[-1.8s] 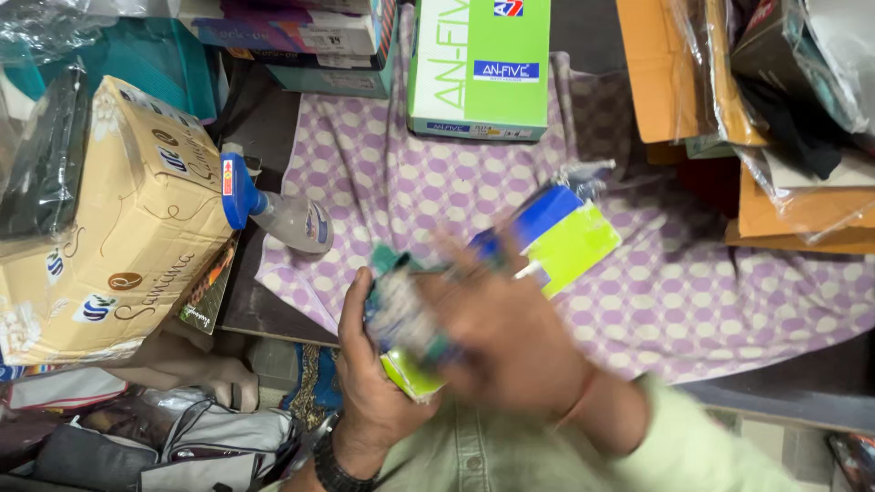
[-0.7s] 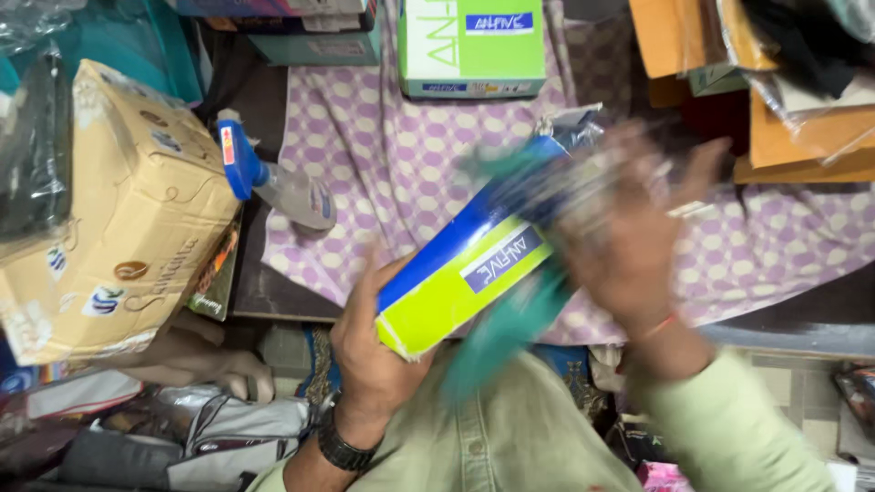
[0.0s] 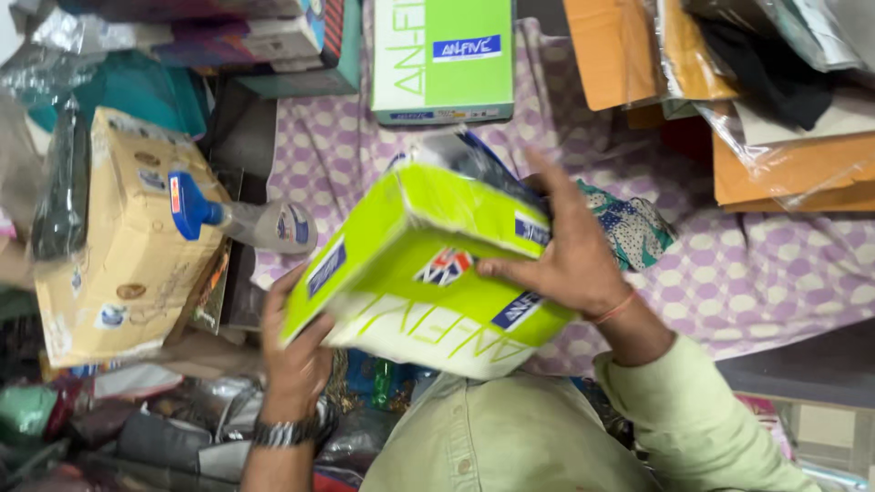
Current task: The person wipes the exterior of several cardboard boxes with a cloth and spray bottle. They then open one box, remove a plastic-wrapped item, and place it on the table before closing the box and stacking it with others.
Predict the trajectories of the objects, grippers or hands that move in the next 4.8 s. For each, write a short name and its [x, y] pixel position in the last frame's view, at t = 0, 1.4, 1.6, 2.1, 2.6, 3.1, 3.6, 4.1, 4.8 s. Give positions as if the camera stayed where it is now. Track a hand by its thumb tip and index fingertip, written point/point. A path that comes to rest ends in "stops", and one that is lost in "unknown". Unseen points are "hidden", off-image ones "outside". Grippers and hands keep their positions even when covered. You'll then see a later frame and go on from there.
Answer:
lime green AN-FIVE box lid: [431, 280] [494, 397] [481, 398] [453, 373] [461, 366] [473, 368] [544, 213] [456, 182] [456, 182]
blue cardboard box base: [472, 161] [468, 245] [468, 249] [448, 248] [446, 251] [444, 274] [388, 293] [371, 282] [366, 283]
black garment with orange tag: hidden [547, 296] [541, 300] [505, 275] [528, 293] [549, 313] [558, 321] [567, 328] [567, 328]
clear plastic pack of dark garments: [472, 154] [467, 250] [473, 255] [470, 270] [454, 266] [462, 299] [423, 312] [415, 294] [431, 305]
left hand: [335, 318]/[310, 272] [531, 316]/[532, 260] [519, 316]/[519, 271] [455, 276]/[443, 205] [536, 298]/[509, 234] [540, 293]/[514, 253] [360, 258]/[344, 244] [354, 257]/[353, 245] [386, 254]/[351, 243]
right hand: [488, 273]/[529, 165] [588, 440]/[536, 376] [573, 436]/[524, 375] [549, 427]/[518, 352] [538, 409]/[503, 344] [536, 411]/[510, 345] [645, 215]/[640, 204] [426, 259]/[419, 239] [420, 240]/[424, 230]

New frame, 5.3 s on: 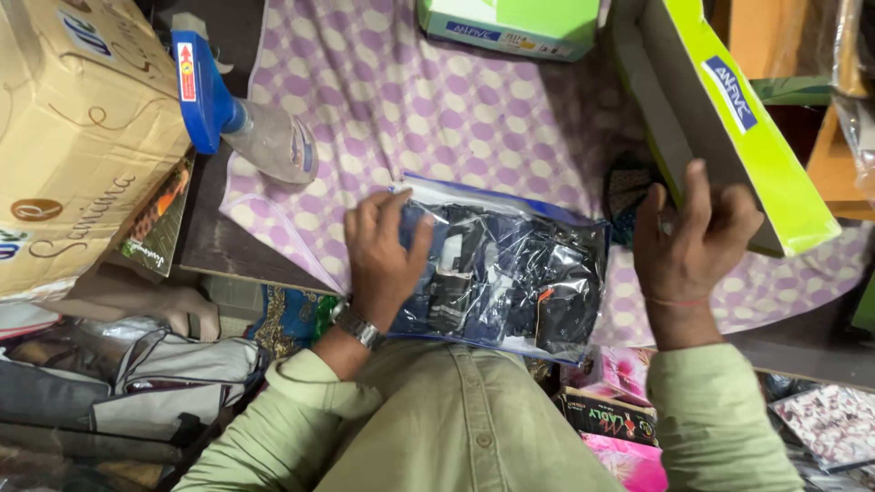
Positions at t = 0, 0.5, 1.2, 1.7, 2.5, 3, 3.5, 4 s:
lime green AN-FIVE box lid: [711, 123] [779, 126] [510, 170] [557, 95] [576, 114] stops
blue cardboard box base: [495, 271] [592, 337] [592, 337] [592, 337] [592, 337] [599, 254] [559, 255] [591, 261]
black garment with orange tag: [567, 301] [567, 301] [567, 301] [567, 301] [567, 295] [571, 279] [577, 277] [574, 266]
clear plastic pack of dark garments: [489, 276] [516, 279] [516, 279] [516, 279] [497, 266] [495, 253] [498, 253] [482, 257]
left hand: [425, 220]/[406, 191] [541, 227]/[476, 154] [451, 167]/[414, 130] unknown
right hand: [657, 203]/[693, 170] outside [567, 130]/[602, 114] [650, 61]/[685, 63] [600, 286]/[608, 263] [552, 307]/[600, 267] [590, 280]/[588, 283] [593, 302]/[611, 280]

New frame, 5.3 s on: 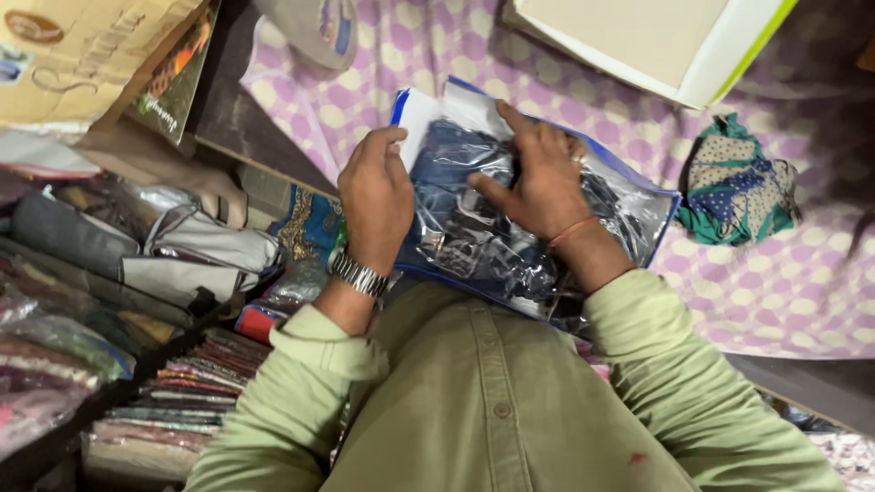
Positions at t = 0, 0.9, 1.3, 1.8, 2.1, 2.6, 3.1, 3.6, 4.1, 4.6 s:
blue cardboard box base: [526, 205] [510, 210] [495, 216] [479, 212] [472, 212] [469, 210] [484, 213] [486, 217] [485, 213] [502, 218]
clear plastic pack of dark garments: [506, 219] [469, 247] stops
left hand: [395, 149]/[398, 133] [428, 164]/[413, 167] [404, 175]/[384, 184] [410, 184]/[389, 194] [406, 174]/[383, 148] [411, 158]/[396, 108] [429, 153]/[421, 145] [429, 152]/[412, 151] [420, 155]/[406, 149] [420, 140]/[414, 144]
right hand: [471, 188]/[499, 112] [473, 157]/[492, 148] [448, 163]/[463, 136] [433, 171]/[451, 137] [434, 156]/[434, 138] [445, 126]/[440, 113] [436, 131]/[433, 109] [439, 123]/[437, 109] [435, 177]/[428, 152] [440, 192]/[427, 158]

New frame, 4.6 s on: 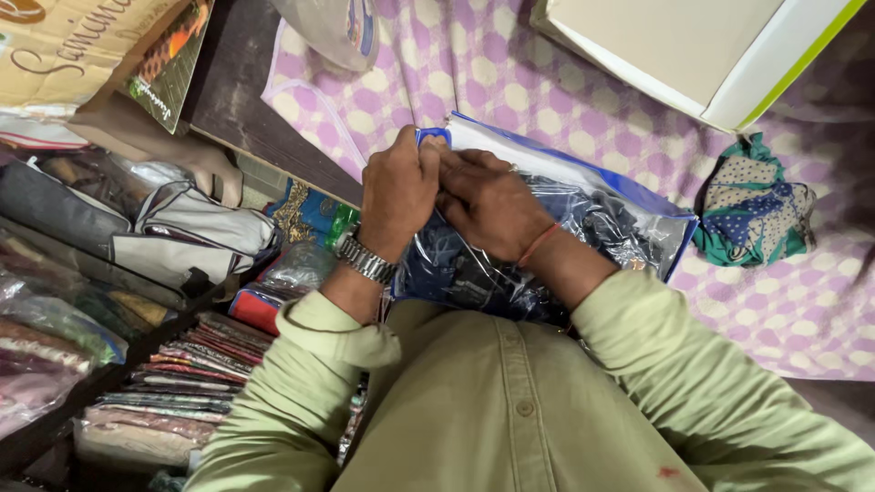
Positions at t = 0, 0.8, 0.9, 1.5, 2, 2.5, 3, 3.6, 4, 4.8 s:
blue cardboard box base: [540, 230] [523, 227] [524, 228] [520, 251] [523, 252] [534, 246] [542, 268] [554, 169] [543, 152] [516, 156]
teal patterned wiping cloth: [752, 205] [752, 205] [752, 205] [752, 205] [752, 205] [752, 205] [752, 205] [752, 205] [752, 205] [659, 113]
clear plastic pack of dark garments: [506, 257] [506, 257] [506, 257] [506, 257] [506, 257] [506, 257] [506, 257] [506, 257] [506, 257] [521, 150]
left hand: [433, 135]/[424, 138] [432, 154]/[440, 120] [455, 150]/[451, 124] [468, 154]/[424, 101] [464, 179]/[437, 120] [444, 160]/[429, 126] [486, 226]/[445, 151] [490, 56]/[479, 19] [564, 108]/[568, 69] [539, 163]/[534, 119]
right hand: [452, 191]/[439, 154] [498, 124]/[503, 111] [503, 120]/[513, 112] [467, 171]/[473, 131] [460, 149]/[465, 135] [470, 162]/[470, 140] [492, 222]/[464, 168] [709, 187]/[729, 169] [665, 135]/[685, 119] [595, 147]/[609, 131]

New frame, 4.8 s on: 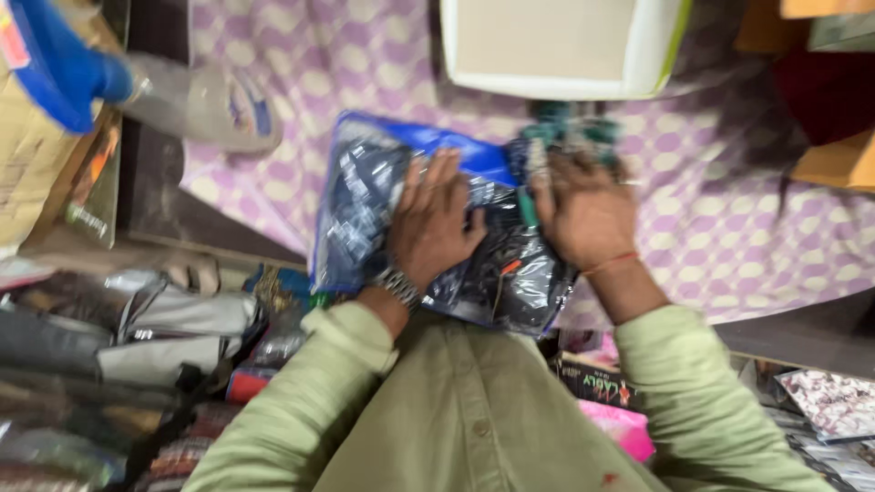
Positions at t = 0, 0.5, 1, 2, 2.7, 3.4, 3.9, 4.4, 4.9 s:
lime green AN-FIVE box lid: [563, 44] [563, 44] [563, 44] [563, 44] [540, 97] [448, 155] [480, 104] stops
blue cardboard box base: [444, 221] [455, 225] [452, 227] [451, 218] [444, 235] stops
teal patterned wiping cloth: [571, 148] [592, 145] [625, 146] [608, 226] stops
black garment with orange tag: [533, 273] [533, 273] [533, 273] [533, 273] [533, 273] [533, 273] [533, 273] [514, 280] [608, 312]
clear plastic pack of dark garments: [437, 230] [444, 223] [443, 212] [460, 248] [453, 309] [453, 309] [453, 309] [432, 262] [421, 250]
left hand: [478, 209]/[462, 171] [478, 209]/[462, 177] [480, 212]/[465, 188] [475, 191]/[458, 154] [566, 310]/[569, 297] [426, 233]/[392, 174] [503, 185]/[483, 154] [462, 290]/[470, 249] [471, 296]/[484, 253]
right hand: [526, 183]/[537, 164] [574, 192]/[589, 187] [575, 153]/[593, 172] [583, 261]/[587, 242] [534, 143]/[534, 112] [580, 214]/[591, 188] [539, 280]/[542, 268] [482, 286]/[547, 256] [611, 302]/[624, 269]

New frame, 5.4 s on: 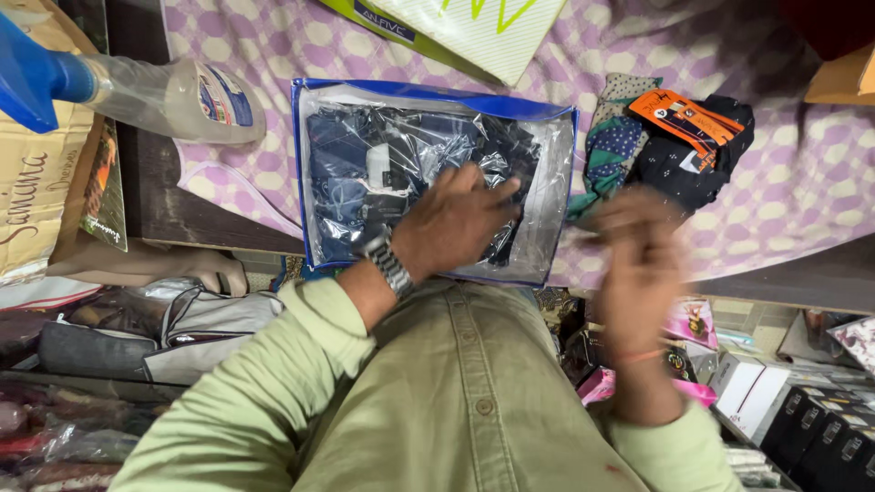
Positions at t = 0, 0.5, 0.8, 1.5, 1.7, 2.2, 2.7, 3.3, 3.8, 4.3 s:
lime green AN-FIVE box lid: [451, 27] [451, 27] [451, 27] [451, 27] [451, 27] outside [446, 184] [449, 189] [446, 183] [454, 209]
blue cardboard box base: [435, 182] [435, 182] [435, 182] [435, 182] [435, 182] [435, 182] [304, 156] [308, 199] hidden hidden
clear plastic pack of dark garments: [417, 184] [436, 204] [446, 213] [445, 235] [414, 204] [435, 190] hidden hidden hidden hidden
left hand: [494, 229]/[511, 208] [512, 215]/[525, 177] [461, 226]/[519, 177] [520, 229]/[536, 189] [516, 199]/[517, 161] outside [339, 243]/[291, 208] [330, 255]/[318, 232] [378, 201]/[331, 141] outside
right hand: [601, 228]/[612, 206] [461, 236]/[539, 206] [454, 243]/[526, 221] [499, 253]/[532, 222] [511, 237]/[541, 197] outside [544, 252]/[570, 220] [547, 249]/[560, 225] [506, 214]/[549, 156] outside

